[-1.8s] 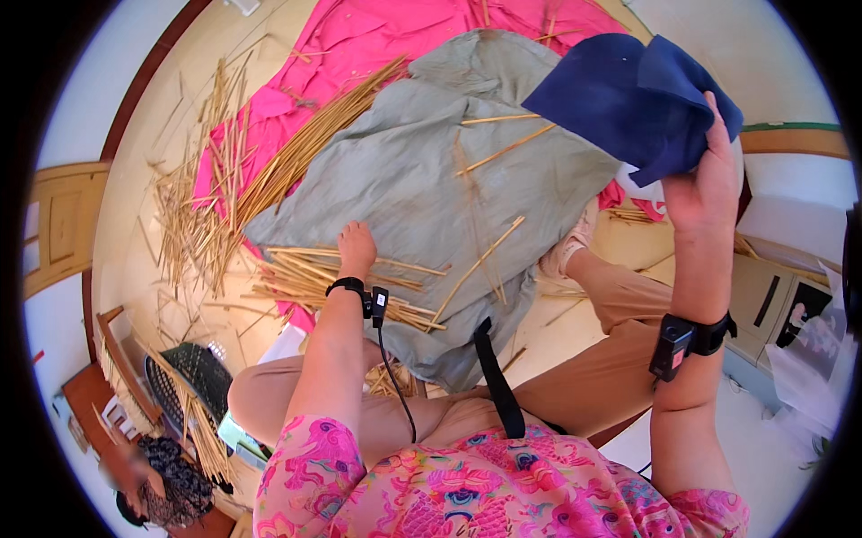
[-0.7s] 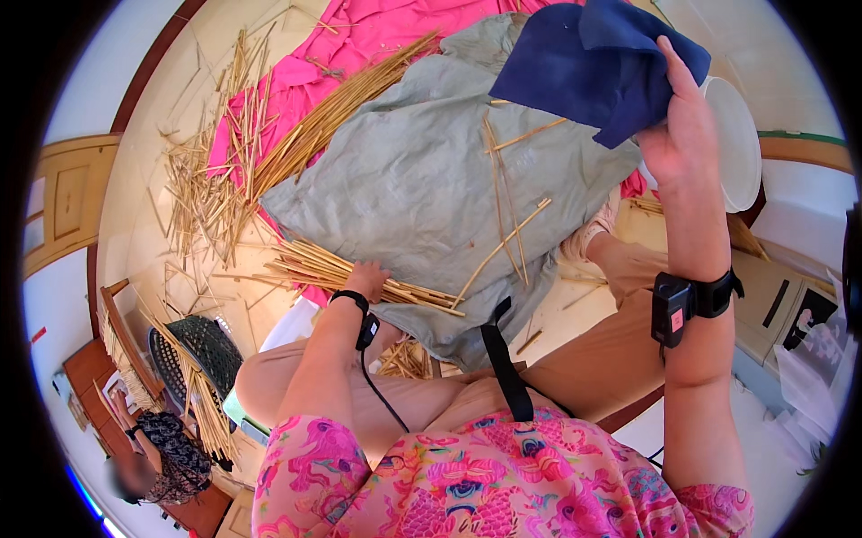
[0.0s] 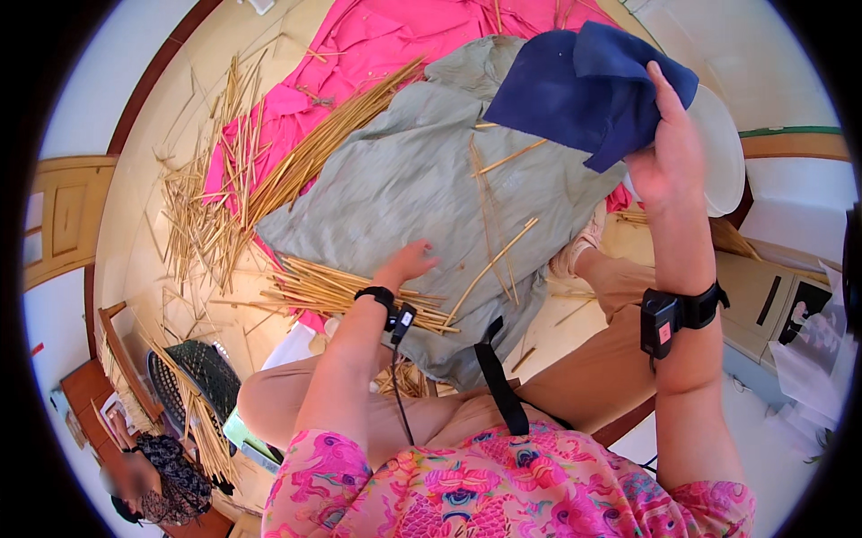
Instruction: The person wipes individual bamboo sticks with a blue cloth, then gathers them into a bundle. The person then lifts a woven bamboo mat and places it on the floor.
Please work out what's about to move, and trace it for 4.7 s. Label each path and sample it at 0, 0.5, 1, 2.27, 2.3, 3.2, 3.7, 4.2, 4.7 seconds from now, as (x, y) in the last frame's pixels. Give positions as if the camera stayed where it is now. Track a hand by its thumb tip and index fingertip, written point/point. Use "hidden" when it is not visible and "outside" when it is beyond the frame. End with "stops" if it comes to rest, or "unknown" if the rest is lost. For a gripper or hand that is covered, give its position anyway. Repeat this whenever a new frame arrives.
blue cloth: (590, 91) (626, 113) (636, 109) (663, 100) (662, 99) (690, 127) (679, 130) (677, 120) (627, 87)
loose bamboo sticks: (490, 266) (496, 262) (502, 258) (505, 209) (503, 206) (506, 145) (517, 157) (534, 178) (594, 202)
left hand: (438, 264)/(431, 248) (527, 222)/(523, 211) (473, 293)/(465, 290) (510, 206)/(505, 212) (509, 200)/(504, 206) (497, 157)/(485, 125) (520, 189)/(505, 162) (510, 223)/(499, 223) (479, 227)/(471, 218)
right hand: (657, 67)/(634, 60) (698, 98)/(675, 85) (704, 98)/(680, 82) (719, 95)/(698, 79) (718, 94)/(698, 79) (756, 141)/(736, 120) (753, 143)/(732, 122) (744, 129)/(725, 109) (666, 75)/(638, 69)

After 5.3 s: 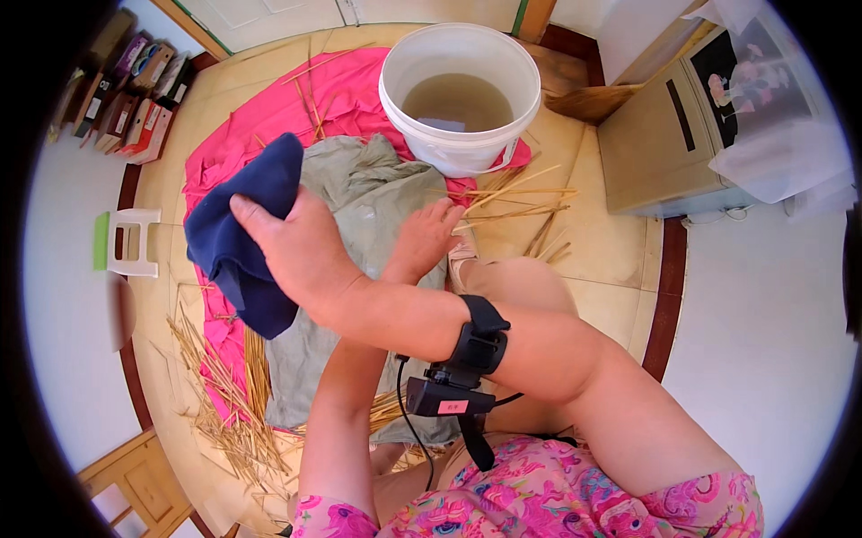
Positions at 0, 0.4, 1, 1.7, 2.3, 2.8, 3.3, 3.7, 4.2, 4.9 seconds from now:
blue cloth: (242, 239) (240, 236) (346, 219) hidden hidden hidden hidden hidden hidden hidden
bundle of bamboo sticks: (384, 409) (384, 409) (384, 409) (384, 409) (384, 409) (384, 409) (384, 409) (384, 409) (384, 409) (350, 428)
woven bamboo mat: hidden hidden outside outside (474, 537) outside (466, 533) (460, 531) outside outside
loose bamboo sticks: (509, 199) (514, 236) hidden hidden hidden hidden hidden hidden hidden hidden
left hand: (454, 238)/(458, 213) (335, 375)/(333, 360) outside outside (466, 493)/(462, 491) (473, 494)/(463, 516) (484, 491)/(480, 511) (464, 502)/(464, 507) outside (354, 425)/(367, 441)
right hand: (240, 202)/(240, 204) (252, 162)/(258, 171) (435, 73)/(405, 79) (543, 245)/(545, 245) (557, 254)/(553, 250) (548, 251)/(547, 244) (560, 271)/(573, 273) (556, 203)/(559, 204) (306, 428)/(304, 413) (355, 400)/(354, 383)

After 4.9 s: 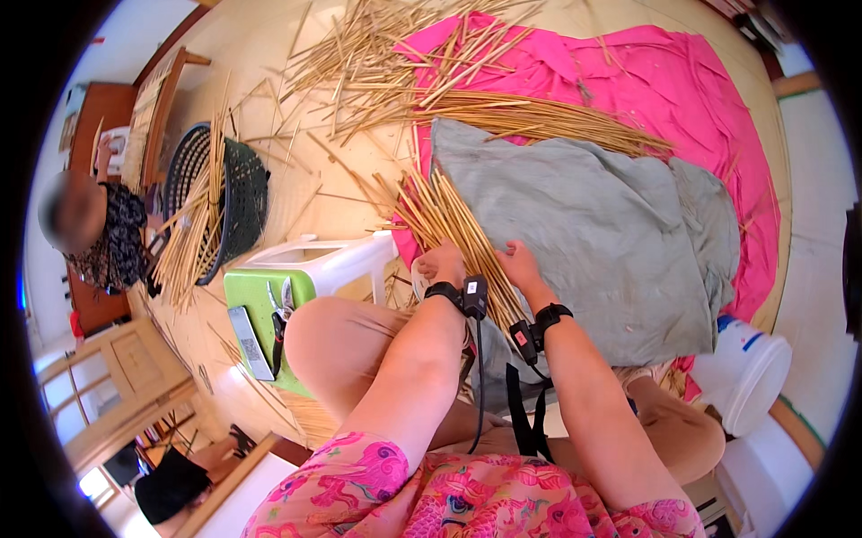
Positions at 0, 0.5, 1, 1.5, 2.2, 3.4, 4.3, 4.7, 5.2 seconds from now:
bundle of bamboo sticks: (455, 242) (449, 238) (438, 227) (428, 228) (405, 146) (451, 92) (514, 122) (549, 111) (596, 143)
grey-green woven sack: (599, 249) (599, 249) (599, 249) (599, 249) (599, 249) (658, 217) (647, 226) (645, 227) (722, 268)
left hand: (449, 238)/(424, 252) (457, 226)/(426, 237) (466, 233)/(432, 237) (447, 228)/(427, 227) (402, 49)/(394, 56) (415, 36)/(404, 35) (511, 121)/(497, 96) (537, 101)/(524, 84) (571, 65)/(546, 34)
right hand: (497, 251)/(511, 244) (475, 255)/(487, 250) (454, 274)/(467, 260) (446, 275)/(453, 248) (508, 277)/(517, 268) (717, 291)/(724, 295) (670, 297)/(701, 285) (667, 307)/(667, 310) (771, 305)/(774, 285)

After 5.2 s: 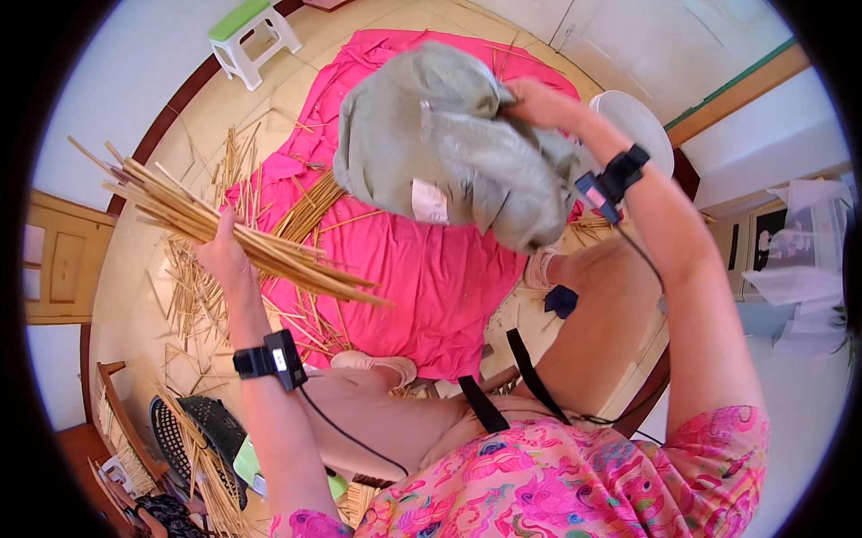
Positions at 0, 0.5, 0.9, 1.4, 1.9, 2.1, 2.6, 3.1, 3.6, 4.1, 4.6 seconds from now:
blue cloth: (560, 301) (560, 301) (560, 301) (560, 301) (560, 301) (560, 301) (570, 291) (585, 290) (585, 169) (589, 132) (577, 112)
bundle of bamboo sticks: (232, 238) (229, 224) (258, 208) (244, 221) (246, 222) (242, 219) (231, 242) (242, 238) (249, 211) (244, 209) (242, 213)
grey-green woven sack: (451, 148) (497, 84) (681, 233) (689, 339) (641, 379) (626, 346) stops
left hand: (229, 207)/(214, 205) (230, 193)/(212, 195) (247, 184)/(230, 182) (255, 191)/(234, 186) (254, 192)/(237, 189) (252, 192)/(232, 186) (235, 212)/(227, 211) (236, 208)/(231, 209) (252, 182)/(243, 183) (245, 180)/(234, 184) (242, 186)/(235, 190)
right hand: (496, 111)/(482, 101) outside unknown

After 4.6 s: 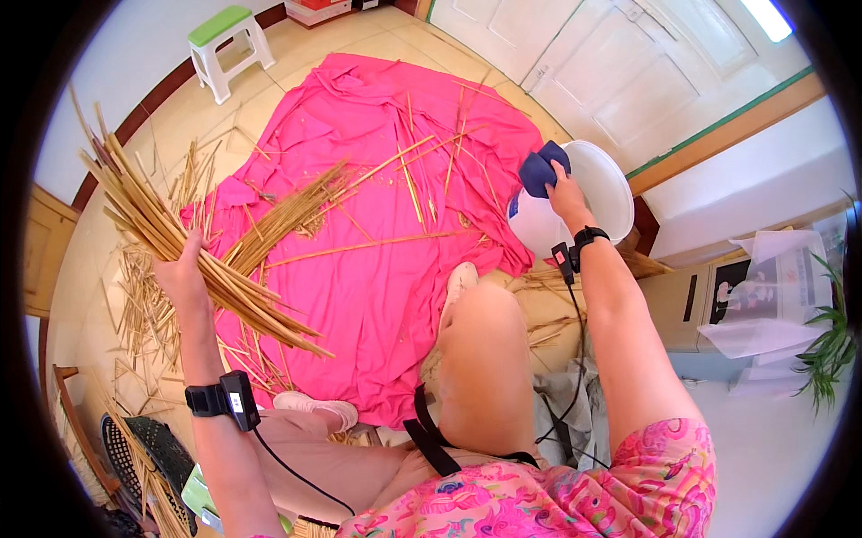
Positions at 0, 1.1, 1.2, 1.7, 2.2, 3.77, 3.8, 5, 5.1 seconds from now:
blue cloth: (543, 169) (543, 166) (546, 166) (545, 168) (544, 169) (523, 165) (516, 164) (484, 186) (484, 186)
bundle of bamboo sticks: (191, 253) (208, 250) (210, 249) (215, 248) (214, 250) (223, 246) (224, 245) (269, 276) (281, 275)
left hand: (193, 224)/(186, 227) (211, 226)/(204, 227) (213, 225)/(206, 225) (218, 225)/(209, 227) (218, 224)/(210, 224) (231, 226)/(220, 223) (233, 226)/(222, 223) (245, 252)/(252, 238) (258, 259)/(268, 244)
right hand: (549, 186)/(558, 166) (559, 150)/(553, 153) (555, 158)/(556, 156) (556, 164)/(565, 150) (557, 170)/(573, 155) (535, 156)/(544, 156) (529, 155)/(540, 153) (236, 316)/(238, 256) (245, 316)/(249, 266)

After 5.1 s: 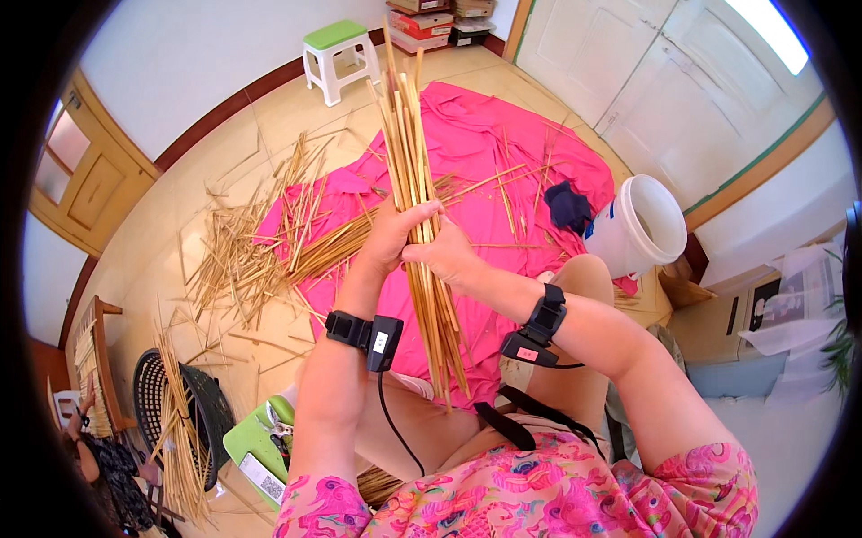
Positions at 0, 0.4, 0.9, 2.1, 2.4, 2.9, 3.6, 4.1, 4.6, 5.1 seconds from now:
bundle of bamboo sticks: (420, 235) (565, 149) (706, 373) (627, 419) hidden hidden hidden hidden hidden hidden
woven bamboo mat: hidden hidden hidden (344, 532) (344, 532) (344, 532) (334, 533) outside outside (76, 200)
left hand: (431, 203)/(435, 198) (426, 179)/(438, 177) (413, 206)/(413, 203) (157, 372)/(160, 365) (218, 455)/(220, 453) (317, 506)/(312, 508) (385, 507)/(357, 515) outside unknown
right hand: (400, 250)/(406, 216) (611, 124)/(614, 123) (697, 387)/(710, 382) (598, 460)/(602, 461) (624, 416)/(623, 413) (640, 213)/(639, 204) (470, 316)/(467, 312) (448, 324)/(445, 320) (438, 322)/(431, 318) (450, 194)/(448, 190)

